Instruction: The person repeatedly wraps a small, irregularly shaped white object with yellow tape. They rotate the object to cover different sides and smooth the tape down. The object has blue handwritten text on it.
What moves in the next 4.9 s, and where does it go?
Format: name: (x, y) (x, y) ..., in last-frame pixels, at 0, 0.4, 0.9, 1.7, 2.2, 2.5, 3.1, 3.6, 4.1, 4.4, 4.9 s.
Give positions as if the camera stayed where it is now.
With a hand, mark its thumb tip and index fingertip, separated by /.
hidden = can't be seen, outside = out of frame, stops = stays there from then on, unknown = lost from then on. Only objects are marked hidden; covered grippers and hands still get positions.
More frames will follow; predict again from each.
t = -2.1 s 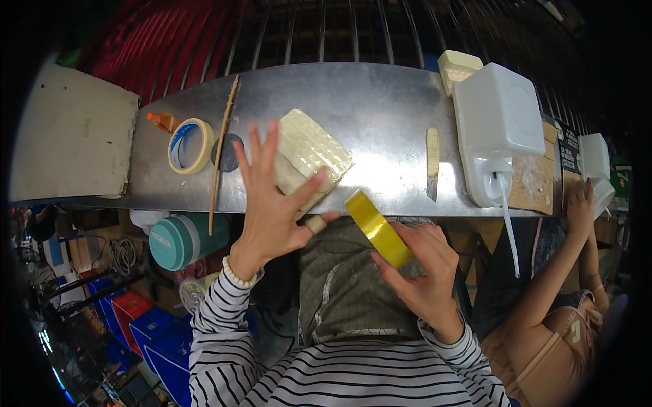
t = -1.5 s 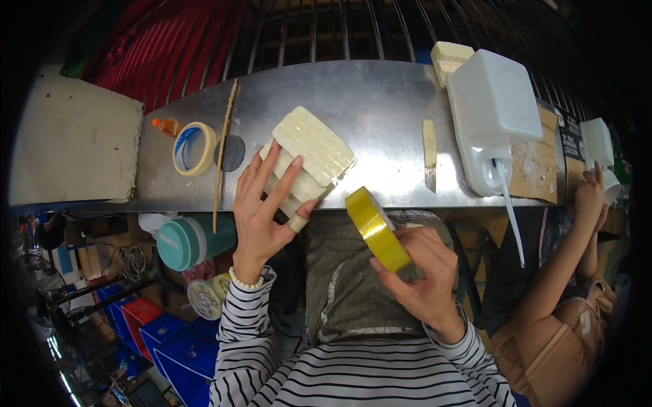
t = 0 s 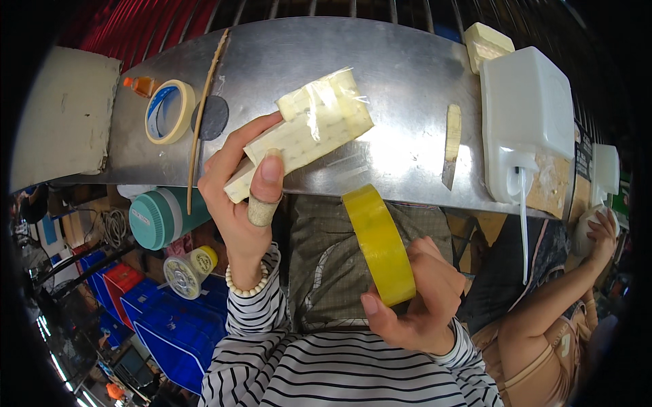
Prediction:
cream stepped block with blue writing: (306, 130) (304, 127) (299, 122) (290, 107) (300, 98) (296, 99) (271, 117) (211, 117) (198, 133) stops
yellow tape roll: (379, 244) (378, 238) (376, 230) (348, 179) (355, 195) (352, 201) (360, 190) (407, 294) (405, 288) stops
left hand: (276, 158)/(273, 121) (268, 153)/(266, 124) (264, 145)/(267, 120) (295, 148)/(207, 69) (306, 130)/(313, 53) (298, 129)/(335, 89) (257, 117)/(241, 98) (100, 126)/(144, 87) (68, 171)/(123, 96) (72, 177)/(111, 106) (71, 184)/(110, 103)
right hand: (355, 298)/(382, 277) (357, 288)/(384, 271) (356, 277)/(380, 261) (336, 217)/(354, 188) (347, 232)/(367, 205) (344, 239)/(367, 217) (348, 253)/(378, 223) (367, 350)/(414, 324) (368, 347)/(412, 324) (370, 344)/(412, 321) (381, 345)/(420, 308)

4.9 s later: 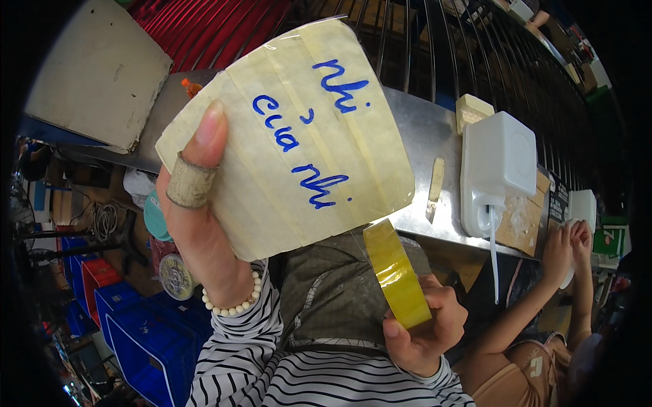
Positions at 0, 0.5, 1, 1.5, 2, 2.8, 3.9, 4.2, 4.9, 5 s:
cream stepped block with blue writing: (292, 138) (308, 154) (434, 242) (419, 248) (409, 239) (383, 197) (381, 220) (351, 193) (353, 177) (357, 178)
yellow tape roll: (397, 275) (387, 249) (435, 331) (428, 325) (422, 325) (421, 296) (408, 335) (362, 256) (472, 289) (477, 294)
left hand: (193, 125)/(221, 91) (247, 128)/(261, 108) (407, 281)/(364, 153) (398, 254)/(350, 155) (382, 223)/(347, 151) (282, 128)/(311, 101) (356, 265)/(379, 263) (333, 212)/(334, 207) (342, 227)/(369, 172) (345, 228)/(372, 180)
right hand: (377, 321)/(406, 296) (366, 282)/(384, 261) (493, 286)/(494, 99) (413, 311)/(528, 121) (406, 343)/(525, 144) (418, 341)/(511, 140) (405, 310)/(424, 187) (337, 334)/(389, 256) (483, 350)/(466, 320) (490, 356)/(483, 318)

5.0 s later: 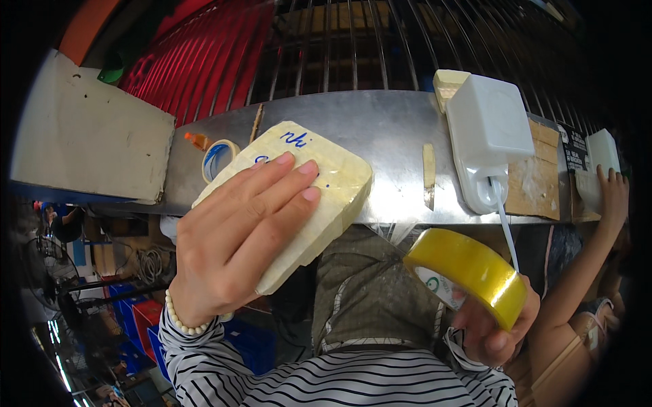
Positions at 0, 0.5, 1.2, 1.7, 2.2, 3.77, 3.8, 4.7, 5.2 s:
cream stepped block with blue writing: (301, 188) (323, 204) (336, 214) (326, 202) (318, 197) (288, 164) (298, 168) (381, 189) (305, 176)
yellow tape roll: (465, 277) (500, 291) (520, 282) (513, 293) (503, 295) (425, 259) (425, 258) (459, 275) (408, 227)
left hand: (305, 231)/(309, 187) (325, 244)/(341, 224) (341, 258)/(360, 238) (326, 240)/(342, 218) (323, 223)/(328, 204) (302, 245)/(336, 259) (310, 251)/(345, 269) (359, 285)/(396, 296) (292, 214)/(241, 153)
right hand: (487, 346)/(478, 302) (522, 372)/(519, 312) (535, 369)/(529, 322) (529, 372)/(526, 325) (514, 376)/(515, 332) (430, 299)/(435, 245) (438, 296)/(449, 231) (461, 354)/(485, 98) (386, 287)/(439, 206)

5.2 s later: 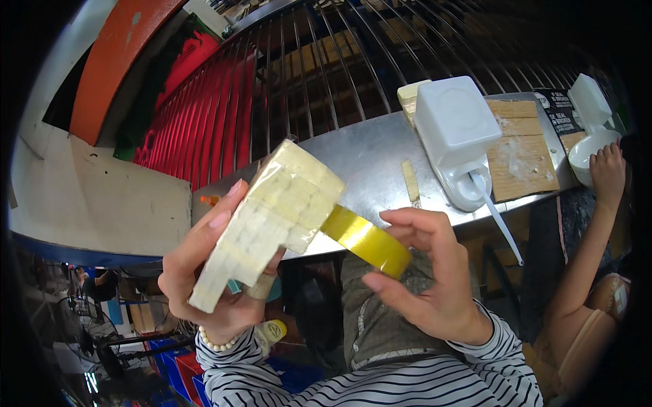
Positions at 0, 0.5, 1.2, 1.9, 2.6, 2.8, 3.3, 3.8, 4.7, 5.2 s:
cream stepped block with blue writing: (270, 219) (315, 215) (310, 214) (311, 222) (314, 216) (314, 213) (322, 218) (330, 211) (324, 209) (319, 203)
yellow tape roll: (367, 241) (372, 255) (353, 260) (373, 200) (341, 273) (320, 277) (264, 262) (288, 281) (307, 265) (302, 257)
small blade with tape-wrapped handle: (412, 184) (412, 184) (412, 184) (412, 184) (412, 184) (412, 184) (412, 184) (412, 184) (402, 183) (374, 178)
left hand: (271, 246)/(222, 212) (317, 235)/(292, 216) (334, 234)/(307, 193) (342, 234)/(311, 192) (326, 236)/(322, 196) (320, 238)/(308, 195) (299, 232)/(275, 204) (319, 237)/(311, 225) (336, 254)/(324, 234) (335, 255)/(326, 236)
right hand: (363, 294)/(387, 217) (370, 283)/(376, 243) (351, 311)/(356, 267) (397, 235)/(409, 103) (342, 343)/(356, 314) (322, 344)/(311, 332) (262, 337)/(236, 309) (285, 337)/(262, 315) (411, 207)/(416, 184) (343, 203)/(355, 178)

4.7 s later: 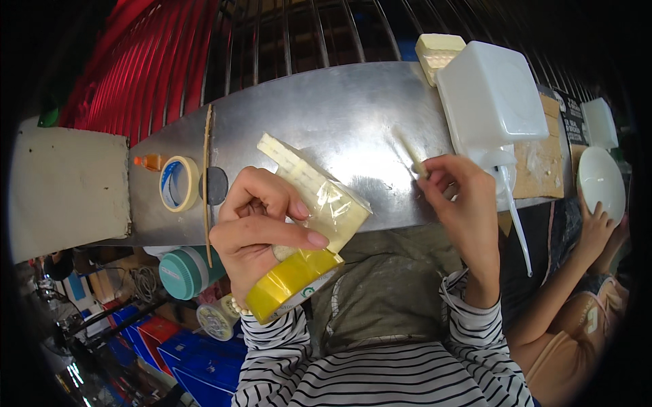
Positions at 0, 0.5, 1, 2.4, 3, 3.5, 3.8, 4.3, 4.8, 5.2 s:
cream stepped block with blue writing: (321, 198) (316, 189) (316, 183) (328, 189) (325, 190) (330, 185) (316, 189) (313, 205) stops
yellow tape roll: (294, 286) (288, 277) (283, 285) (300, 292) (306, 300) (316, 297) (300, 333) (288, 383) (345, 325) (471, 383)
small blade with tape-wrapped handle: (412, 155) (419, 163) (421, 189) (365, 143) stops
left hand: (335, 265)/(321, 240) (336, 269)/(327, 247) (340, 257)/(329, 252) (357, 269)/(333, 276) (337, 297)/(309, 309) (322, 313)/(292, 321) (290, 353)/(263, 376) (276, 378)/(278, 390) (269, 367)/(293, 380) (317, 382)/(338, 383)
right hand: (420, 187)/(429, 159) (356, 193)/(381, 155) (355, 205)/(376, 171) (360, 217)/(370, 184) (350, 246)/(343, 183) (360, 240)/(334, 196) (363, 223)/(335, 179) (355, 189)/(344, 147) (361, 351)/(375, 328) (508, 356)/(473, 367)

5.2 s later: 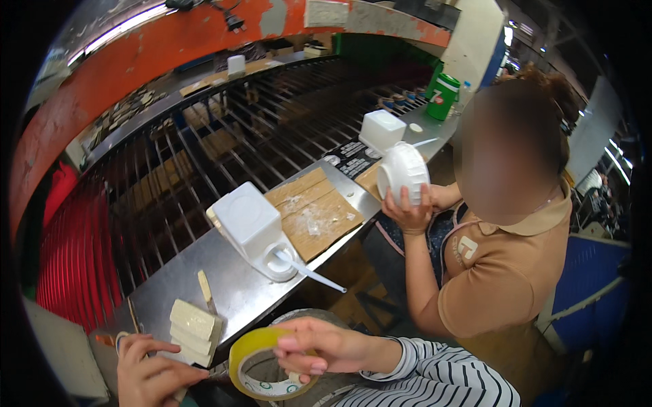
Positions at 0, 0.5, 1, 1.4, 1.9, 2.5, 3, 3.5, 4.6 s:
cream stepped block with blue writing: (194, 332) (194, 332) (194, 332) (194, 332) (194, 332) (194, 332) (194, 332) (192, 335) (151, 333)
yellow tape roll: (273, 363) (291, 350) (295, 364) (283, 370) (270, 390) (255, 380) (172, 387) (174, 403) (209, 369)
left hand: (193, 382)/(193, 372) (197, 362)/(196, 347) (190, 369)/(189, 358) (186, 383)/(184, 365) (192, 384)/(175, 341) (185, 377)/(181, 366) outside/(183, 406) outside (204, 403)/(182, 387)
right hand: (279, 337)/(267, 354) (293, 302)/(289, 324) (301, 309)/(290, 339) (308, 321)/(282, 352) outside/(282, 402) outside/(265, 396) (234, 376)/(209, 351) (209, 337)/(180, 303) outside/(234, 386)

